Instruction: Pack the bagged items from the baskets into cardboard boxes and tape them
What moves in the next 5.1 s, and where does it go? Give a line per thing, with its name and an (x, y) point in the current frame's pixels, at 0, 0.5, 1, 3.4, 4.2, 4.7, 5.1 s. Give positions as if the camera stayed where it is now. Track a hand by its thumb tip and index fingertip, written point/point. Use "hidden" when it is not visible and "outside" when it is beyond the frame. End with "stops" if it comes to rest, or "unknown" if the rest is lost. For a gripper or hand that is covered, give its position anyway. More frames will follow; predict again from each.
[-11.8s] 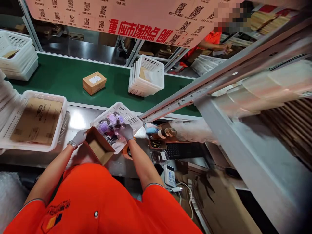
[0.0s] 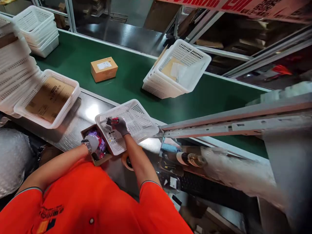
bunch of red and black bagged items: (113, 122) (112, 121) (111, 119) (97, 148) hidden hidden hidden
flat glossy pink packet: hidden hidden hidden (131, 119) (98, 143) (95, 139) (97, 142)

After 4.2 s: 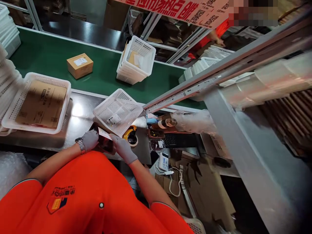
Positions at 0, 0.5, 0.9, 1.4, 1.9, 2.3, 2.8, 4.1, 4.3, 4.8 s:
small brown cardboard box: (104, 140) (101, 138) (102, 138) (100, 136) (101, 137) (103, 138) (100, 138) (98, 136) (98, 134) (101, 139)
flat glossy pink packet: (105, 135) (102, 133) (103, 135) (99, 133) (100, 135) (102, 137) (98, 138) hidden hidden hidden
left hand: (98, 142)/(97, 138) (97, 144)/(94, 141) (98, 144)/(95, 141) (94, 139)/(92, 127) (98, 147)/(96, 137) (100, 143)/(96, 136) (94, 144)/(94, 139) (95, 127)/(95, 123) stops
right hand: (114, 143)/(108, 136) (110, 137)/(105, 130) (112, 141)/(108, 136) (105, 137)/(101, 131) (99, 140)/(93, 136) (109, 143)/(104, 138) (98, 137)/(98, 137) (99, 147)/(101, 136) (97, 147)/(101, 135) (124, 136)/(134, 133)

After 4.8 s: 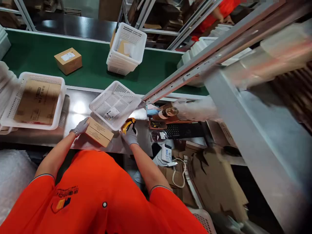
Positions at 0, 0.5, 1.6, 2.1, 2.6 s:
yellow tape dispenser: (129, 127) (128, 132) (105, 135) (105, 138) (105, 138)
left hand: (90, 122)/(91, 119) (94, 125)/(95, 123) (98, 124)/(93, 129) (90, 124)/(87, 127) unknown
right hand: (122, 129)/(132, 125) (134, 134)/(132, 129) (108, 140)/(107, 136) (105, 146)/(106, 140) (105, 145)/(105, 138)

